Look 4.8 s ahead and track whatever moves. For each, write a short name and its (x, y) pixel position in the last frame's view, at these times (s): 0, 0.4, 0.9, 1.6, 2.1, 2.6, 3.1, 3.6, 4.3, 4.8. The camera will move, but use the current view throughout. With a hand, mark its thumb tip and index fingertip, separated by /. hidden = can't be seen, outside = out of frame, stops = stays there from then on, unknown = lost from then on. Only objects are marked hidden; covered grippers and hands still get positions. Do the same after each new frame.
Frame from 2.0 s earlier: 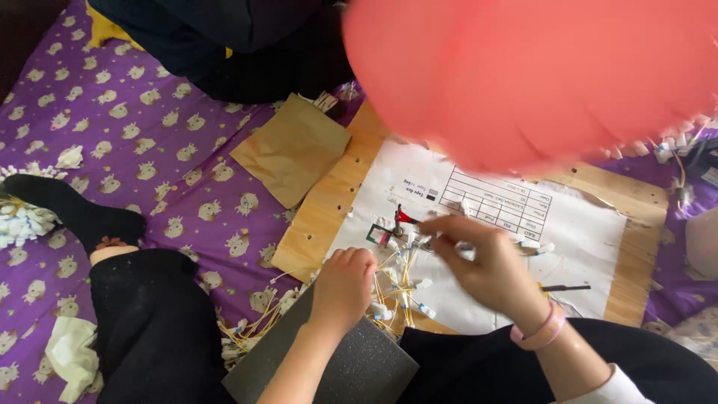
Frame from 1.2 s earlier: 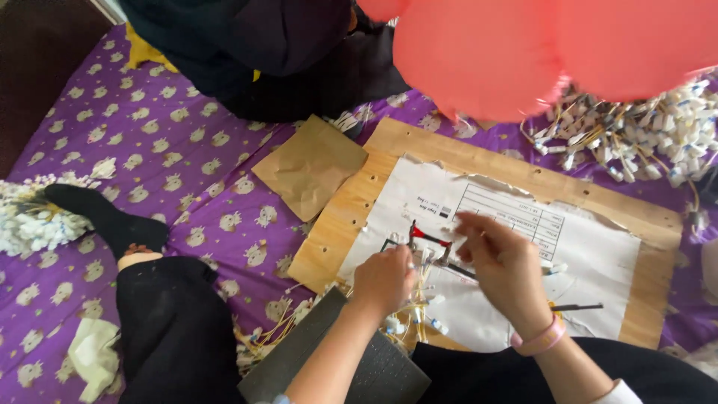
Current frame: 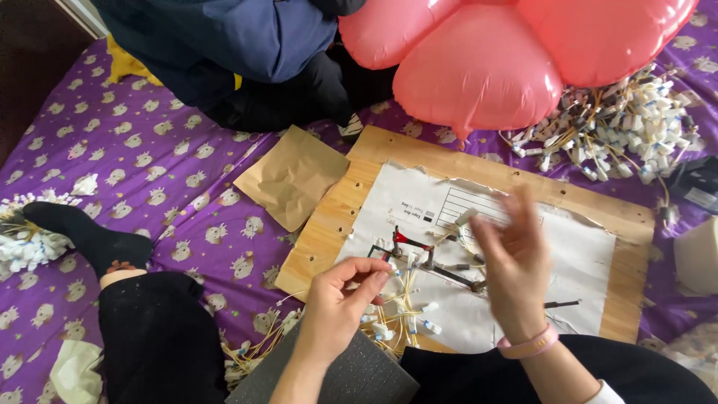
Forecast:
dark gray foam sheet with brown backing: (342, 370) (342, 370) (342, 370) (315, 398) (318, 393) (317, 372) stops
yellow wire with white connectors: (390, 273) (407, 241) (413, 258) (410, 263) (412, 260) (419, 256) (418, 254) (417, 250) (408, 250) (402, 261)
small gray foam strip: hidden hidden hidden hidden (391, 383) (434, 285) (414, 256) (409, 254) (401, 249) (403, 265)
left hand: (383, 276)/(391, 271) (399, 232)/(402, 225) (382, 314)/(377, 297) outside/(383, 402) (379, 384)/(393, 387) (448, 319)/(432, 286) (414, 256)/(416, 263) (408, 249)/(411, 259) (386, 252)/(419, 280) (403, 268)/(402, 240)
right hand: (475, 226)/(520, 179) (428, 244)/(415, 235) (421, 252)/(417, 246) (422, 249)/(419, 243) (422, 248)/(420, 244) (425, 251)/(422, 243) (430, 253)/(428, 248) (430, 254)/(426, 250) (422, 243)/(420, 241) (426, 259)/(419, 260)

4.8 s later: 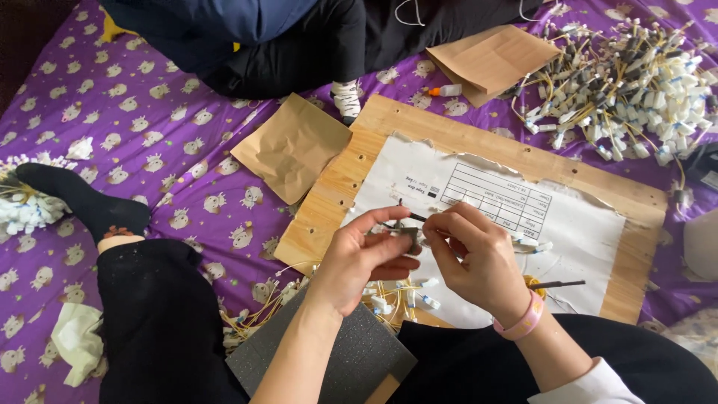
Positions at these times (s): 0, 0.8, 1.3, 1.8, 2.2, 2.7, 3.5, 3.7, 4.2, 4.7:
dark gray foam sheet with brown backing: (331, 350) (331, 350) (331, 350) (331, 350) (331, 350) (331, 350) (314, 354) (309, 366) (303, 349) (303, 349)
yellow wire with white connectors: (408, 232) (400, 248) (417, 256) (472, 217) (473, 222) hidden hidden hidden hidden hidden
small gray foam strip: (408, 237) (404, 245) (412, 259) (458, 212) (462, 216) hidden hidden hidden hidden hidden
yellow wire with white connectors: hidden hidden hidden hidden (403, 279) (407, 208) (415, 234) (416, 233) (430, 224) (425, 230)
small gray foam strip: hidden hidden hidden hidden hidden hidden hidden hidden (430, 232) (450, 262)
left hand: (409, 240)/(408, 212) (409, 259)/(415, 210) (411, 259)/(421, 227) (393, 265)/(398, 252) (407, 288)/(401, 295) (392, 208)/(394, 208) (399, 381)/(403, 372) (391, 351)/(404, 352) (419, 240)/(425, 231) (437, 270)/(438, 271)
right hand: (432, 231)/(425, 232) (419, 247)/(419, 254) (420, 250)/(425, 264) (473, 218)/(470, 212) (405, 275)/(390, 245) (428, 210)/(424, 206) (432, 234)/(424, 219) (432, 233)/(423, 219) (434, 234)/(422, 211) (434, 226)/(425, 207)

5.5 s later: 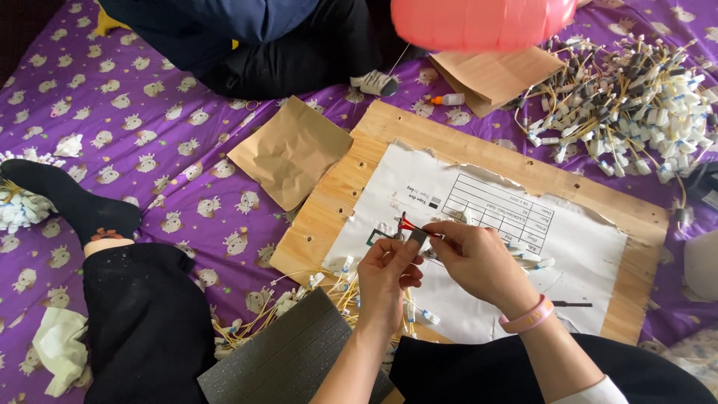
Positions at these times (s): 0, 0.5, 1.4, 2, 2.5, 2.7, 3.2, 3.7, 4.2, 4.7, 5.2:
yellow wire with white connectors: (424, 236) (424, 233) (407, 239) (411, 248) (404, 241) (401, 246) (396, 254) (392, 267) (423, 277) (474, 232) (474, 232)
small gray foam strip: (417, 238) (415, 237) (403, 231) (406, 231) (409, 231) (401, 242) (401, 252) (400, 258) (442, 240) (477, 225) hidden
left hand: (414, 244)/(407, 253) (415, 229)/(412, 248) (361, 213)/(409, 236) (393, 232)/(401, 246) (381, 227)/(393, 232) (380, 216)/(409, 240) (411, 261)/(404, 229) (383, 245)/(397, 225) (417, 292)/(429, 263) (362, 271)/(379, 258) (400, 236)/(400, 232)
right hand: (437, 241)/(423, 235) (436, 239)/(421, 236) (422, 252)/(416, 248) (422, 255)/(418, 258) (432, 251)/(426, 252) (426, 253)/(420, 254) (421, 258)/(422, 264) (419, 263)/(417, 270) (423, 276)/(421, 284) (480, 236)/(491, 201) (413, 253)/(399, 235)

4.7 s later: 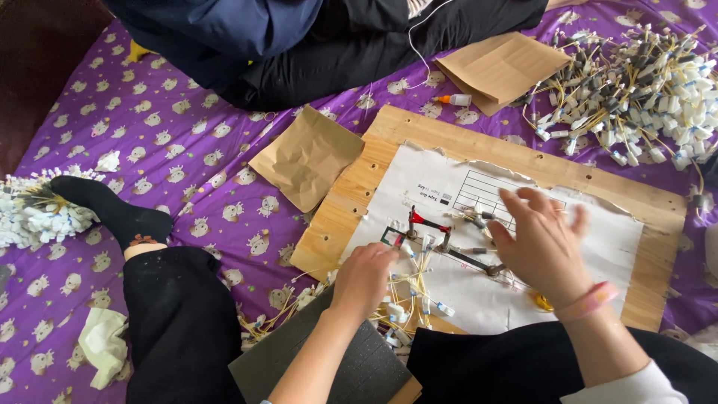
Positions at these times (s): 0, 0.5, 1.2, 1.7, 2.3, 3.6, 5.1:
dark gray foam sheet with brown backing: (323, 357) (323, 357) (315, 369) (315, 369) (310, 362) (310, 344) (310, 344)
yellow wire with white connectors: hidden (413, 232) (430, 240) (430, 241) (430, 240) (436, 237) (436, 230)
left hand: (378, 267)/(394, 254) (412, 229)/(411, 225) (399, 379)/(395, 339) (384, 373)/(394, 352) (388, 385)/(381, 348) (411, 267)/(426, 286) (424, 223)/(393, 194)
right hand: (490, 227)/(500, 194) (425, 244)/(411, 228) (440, 230)/(434, 222) (442, 230)/(437, 221) (443, 231)/(437, 223) (443, 230)/(440, 229) (447, 232)/(442, 228)

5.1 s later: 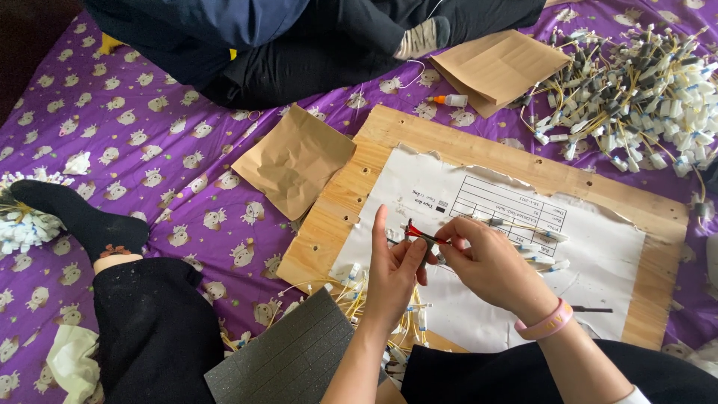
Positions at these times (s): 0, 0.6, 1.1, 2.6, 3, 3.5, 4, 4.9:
yellow wire with white connectors: (433, 247) (432, 245) (434, 244) (401, 276) (412, 285) (391, 291) (405, 300) (423, 306)
small gray foam strip: (427, 252) (429, 252) (429, 249) (404, 265) (412, 285) (398, 279) (412, 293) hidden
left hand: (421, 241)/(387, 207) (433, 253)/(388, 207) (427, 244)/(386, 201) (380, 238)/(421, 262) (412, 283)/(396, 234) (363, 256)/(382, 233) (420, 317)/(407, 245) (410, 315)/(413, 277)
right hand: (446, 250)/(439, 244) (445, 247)/(442, 247) (445, 246)/(442, 247) (431, 276)/(424, 276) (433, 276)/(429, 277) (420, 284)/(416, 285) (424, 289)/(429, 300) (424, 303)/(426, 306)

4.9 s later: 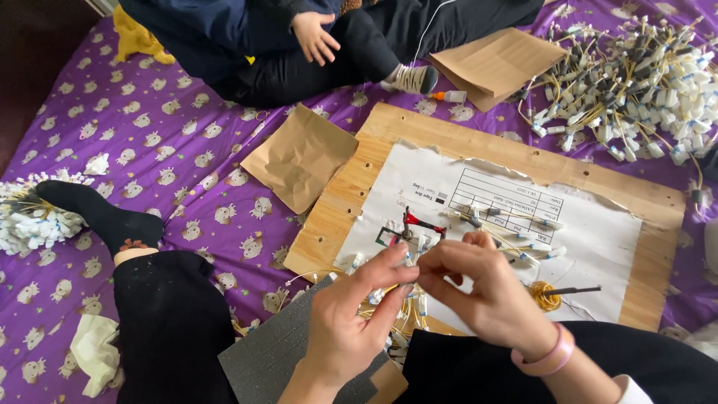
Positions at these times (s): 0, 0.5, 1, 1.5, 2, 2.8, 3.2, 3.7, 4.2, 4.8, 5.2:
yellow wire with white connectors: (413, 277) (483, 229) hidden hidden hidden hidden hidden hidden hidden hidden hidden
yellow wire with white connectors: hidden (419, 259) (411, 218) (423, 243) (422, 243) (421, 244) (422, 238) (428, 236) (430, 232) (430, 232) (412, 232)
small gray foam strip: hidden hidden hidden hidden hidden (365, 338) (385, 299) (411, 246) (422, 231) (425, 231) (411, 225)
left hand: (403, 289)/(403, 251) (409, 305)/(413, 308) (398, 207)/(396, 198) (384, 389)/(374, 339) (362, 362)/(369, 352) (351, 358)/(382, 333) (347, 353)/(365, 351) (406, 251)/(407, 239) (416, 233)/(405, 236) (426, 223)/(413, 227) (372, 207)/(423, 231)
right hand: (416, 279)/(419, 281) (472, 230)/(456, 210) (434, 230)/(423, 212) (436, 236)/(430, 225) (436, 235)/(429, 223) (436, 233)/(427, 222) (435, 232)/(425, 221) (435, 233)/(430, 230) (435, 232)/(432, 232) (438, 240)/(433, 235) (431, 231)/(422, 229)

